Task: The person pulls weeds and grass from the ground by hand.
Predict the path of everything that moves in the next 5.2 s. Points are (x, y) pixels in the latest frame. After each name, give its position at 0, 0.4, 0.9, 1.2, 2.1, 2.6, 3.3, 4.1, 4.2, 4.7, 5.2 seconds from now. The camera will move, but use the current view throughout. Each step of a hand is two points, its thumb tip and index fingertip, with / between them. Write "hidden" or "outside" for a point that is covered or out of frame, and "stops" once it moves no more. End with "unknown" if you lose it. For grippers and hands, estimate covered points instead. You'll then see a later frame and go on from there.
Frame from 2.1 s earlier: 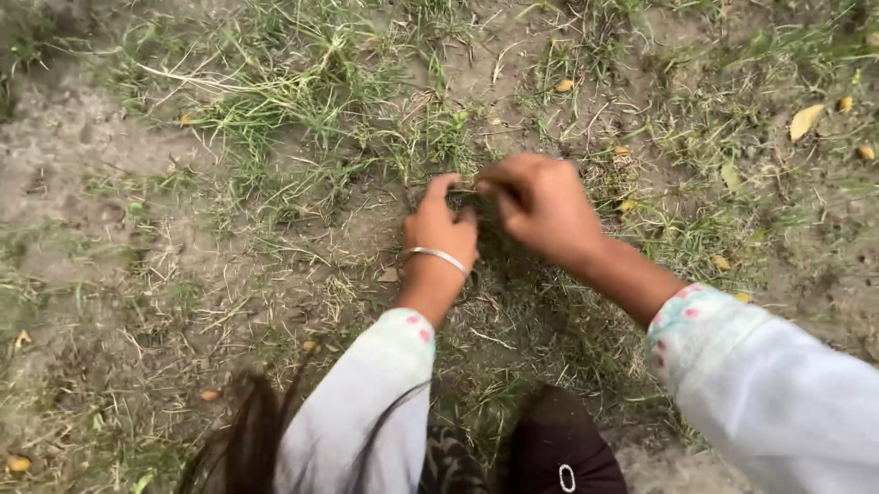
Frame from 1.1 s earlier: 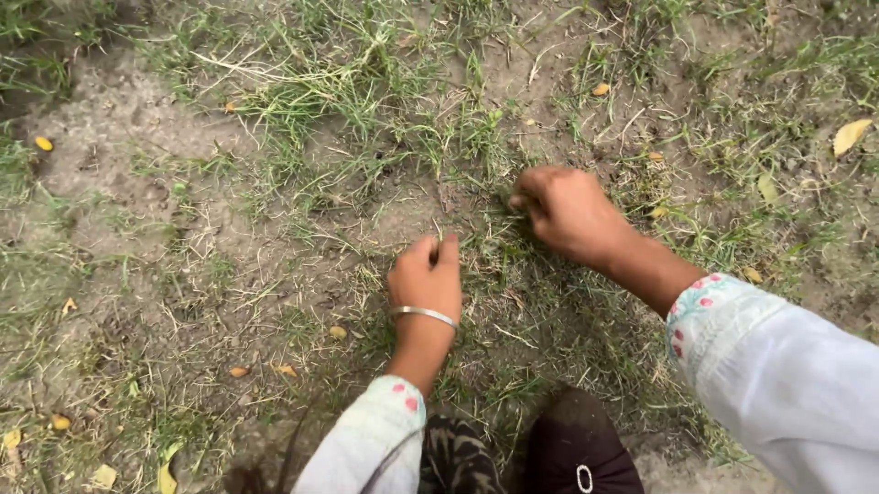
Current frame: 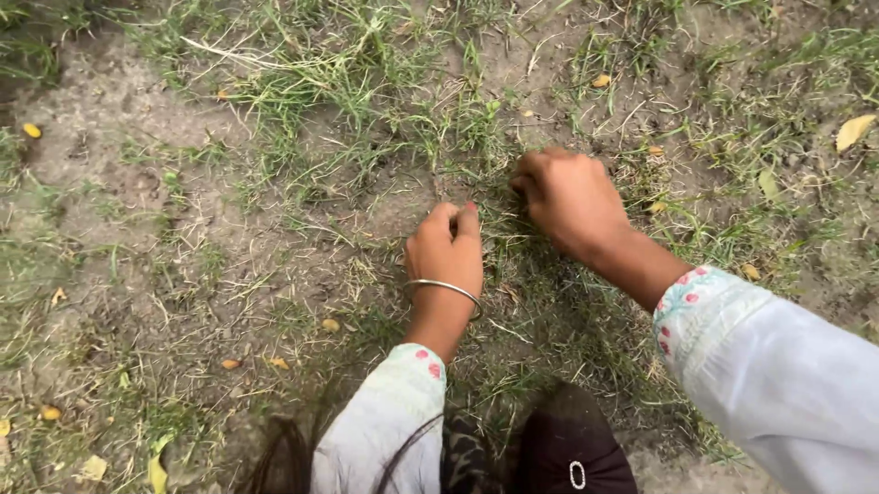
left hand: (470, 205)/(464, 230) (493, 183)/(486, 158) (455, 180)/(449, 188) (444, 203)/(415, 232) (388, 236)/(396, 244) (411, 323)/(402, 308) (364, 297)/(341, 318) (362, 277)/(354, 321) (353, 239)/(351, 283) (455, 253)/(432, 274) (504, 274)/(475, 253)
right hand: (521, 182)/(523, 177) (525, 169)/(532, 176) (538, 167)/(568, 143) (504, 197)/(511, 198) (473, 256)/(463, 260) (436, 297)/(481, 284) (452, 283)/(450, 277) (448, 259)/(460, 254) (443, 246)/(466, 247) (480, 255)/(499, 264) (535, 222)/(539, 200)

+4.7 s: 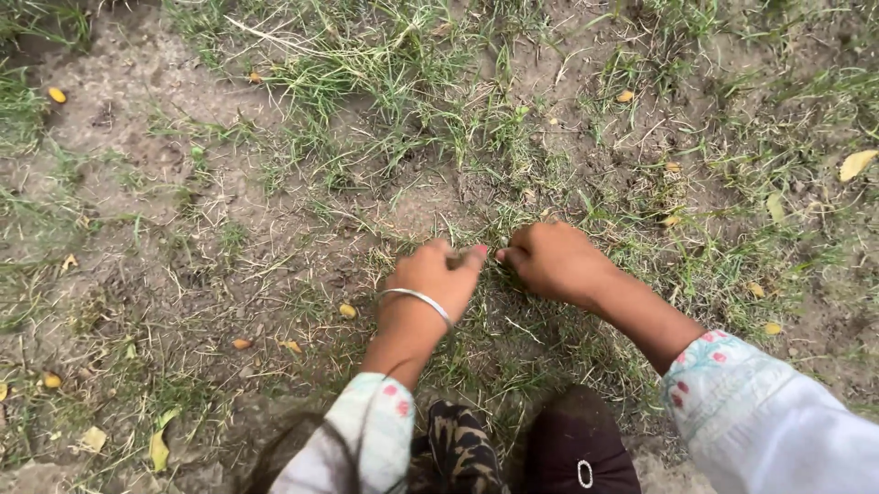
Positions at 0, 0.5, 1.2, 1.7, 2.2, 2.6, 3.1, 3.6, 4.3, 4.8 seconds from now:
left hand: (482, 248)/(453, 268) (528, 273)/(500, 250) (513, 241)/(505, 240) (537, 256)/(535, 232) (463, 128)/(488, 117) (476, 139)/(506, 33) (603, 223)/(616, 191) (577, 218)/(577, 210) (561, 231)/(561, 196) (563, 215)/(567, 194)
right hand: (502, 253)/(518, 263) (563, 225)/(567, 203) (535, 233)/(547, 245) (546, 206)/(555, 254) (545, 130)/(556, 107) (620, 158)/(603, 109) (645, 194)/(666, 158) (612, 212)/(616, 196) (602, 220)/(601, 212) (592, 230)/(594, 222)

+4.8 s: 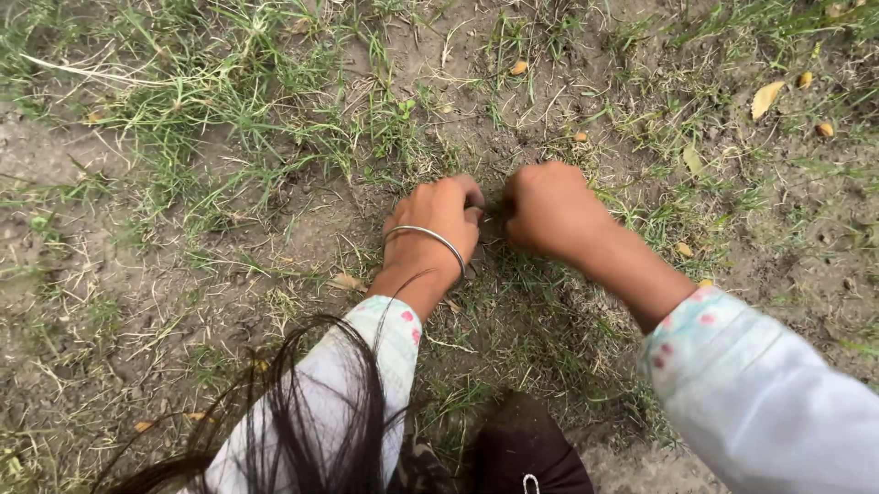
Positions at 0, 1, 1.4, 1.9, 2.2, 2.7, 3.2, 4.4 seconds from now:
left hand: (472, 214)/(473, 191) (330, 130)/(219, 34) (516, 86)/(518, 33) (703, 19)/(716, 6) (679, 31)/(687, 19) (649, 31)/(661, 17) (566, 59)/(566, 2) (568, 34)/(574, 32)
right hand: (510, 220)/(511, 211) (483, 150)/(493, 123) (723, 35)/(754, 7) (829, 51)/(837, 62) (810, 30)/(814, 16) (787, 20)/(771, 23) (679, 27)/(677, 9) (595, 50)/(600, 7)

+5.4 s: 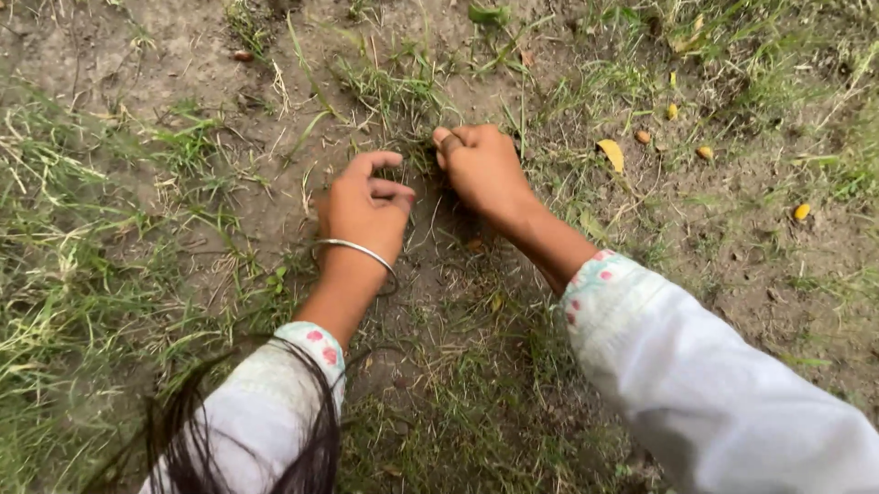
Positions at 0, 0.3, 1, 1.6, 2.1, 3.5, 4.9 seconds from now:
left hand: (404, 197)/(396, 162) (424, 201)/(433, 144) (464, 261)/(476, 236) (437, 232)/(439, 226) (362, 235)/(347, 207) (132, 306)/(60, 270) (322, 485)/(331, 443)
right hand: (441, 135)/(446, 167) (437, 175)/(442, 209) (505, 262)/(495, 218) (478, 263)/(473, 253) (523, 179)/(532, 149) (145, 314)/(97, 240) (367, 442)/(344, 438)

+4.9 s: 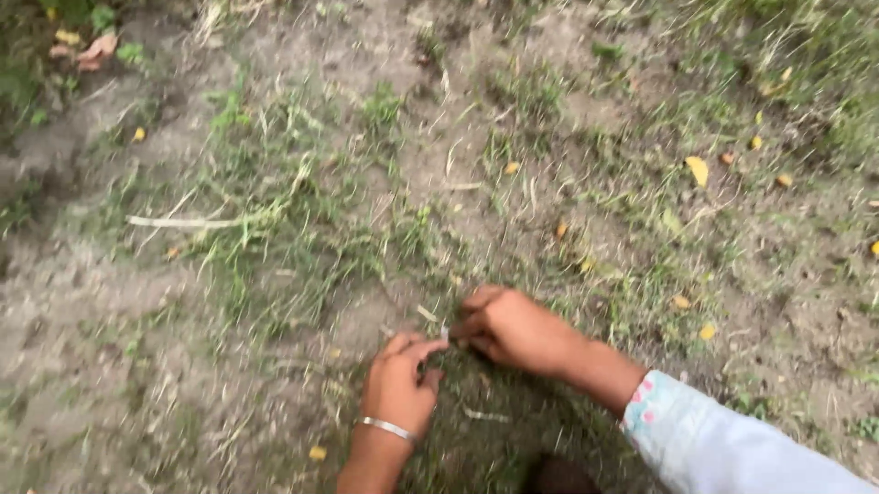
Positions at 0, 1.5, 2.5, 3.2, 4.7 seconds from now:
left hand: (431, 377)/(442, 347) (451, 363)/(452, 348) (450, 359)/(452, 350) (431, 341)/(427, 341) (107, 463)/(119, 409)
right hand: (475, 344)/(458, 338) (472, 357)/(466, 351) (470, 363)/(470, 357) (459, 391)/(441, 364) (279, 410)/(256, 387)

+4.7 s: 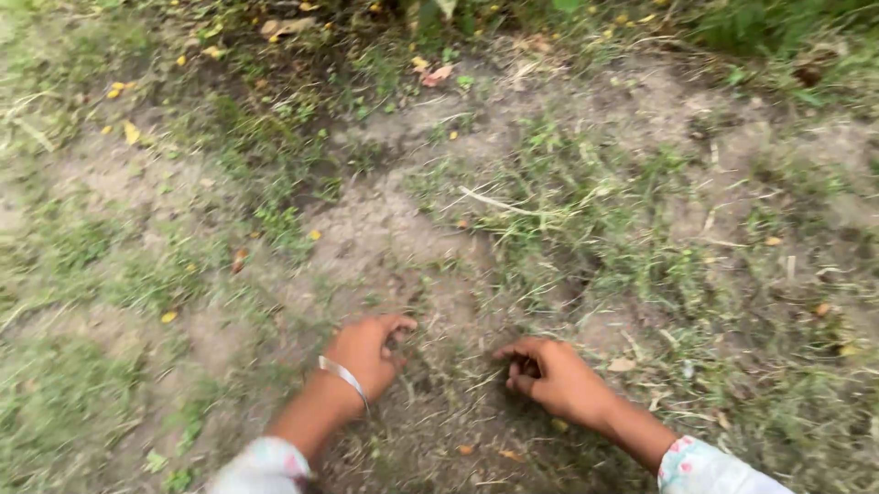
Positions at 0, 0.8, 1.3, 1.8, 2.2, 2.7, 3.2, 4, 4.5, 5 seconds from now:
thin green grass sprig: hidden hidden hidden outside outside (429, 490) (416, 470) (407, 440) (415, 436) (425, 445)
left hand: (402, 368)/(416, 334) (369, 447)/(371, 411) (371, 435)/(377, 430) outside/(423, 475) (401, 483)/(405, 475) outside (408, 448)/(402, 443) (399, 445)/(406, 431) (401, 464)/(417, 444) (418, 460)/(433, 437)
right hand: (518, 385)/(499, 360) (398, 447)/(389, 425) (382, 404)/(386, 408) (456, 493)/(440, 488) outside/(458, 493) (445, 486)/(437, 480) (428, 490)/(422, 478) (427, 460)/(422, 468) (442, 482)/(427, 480) (447, 470)/(446, 473)

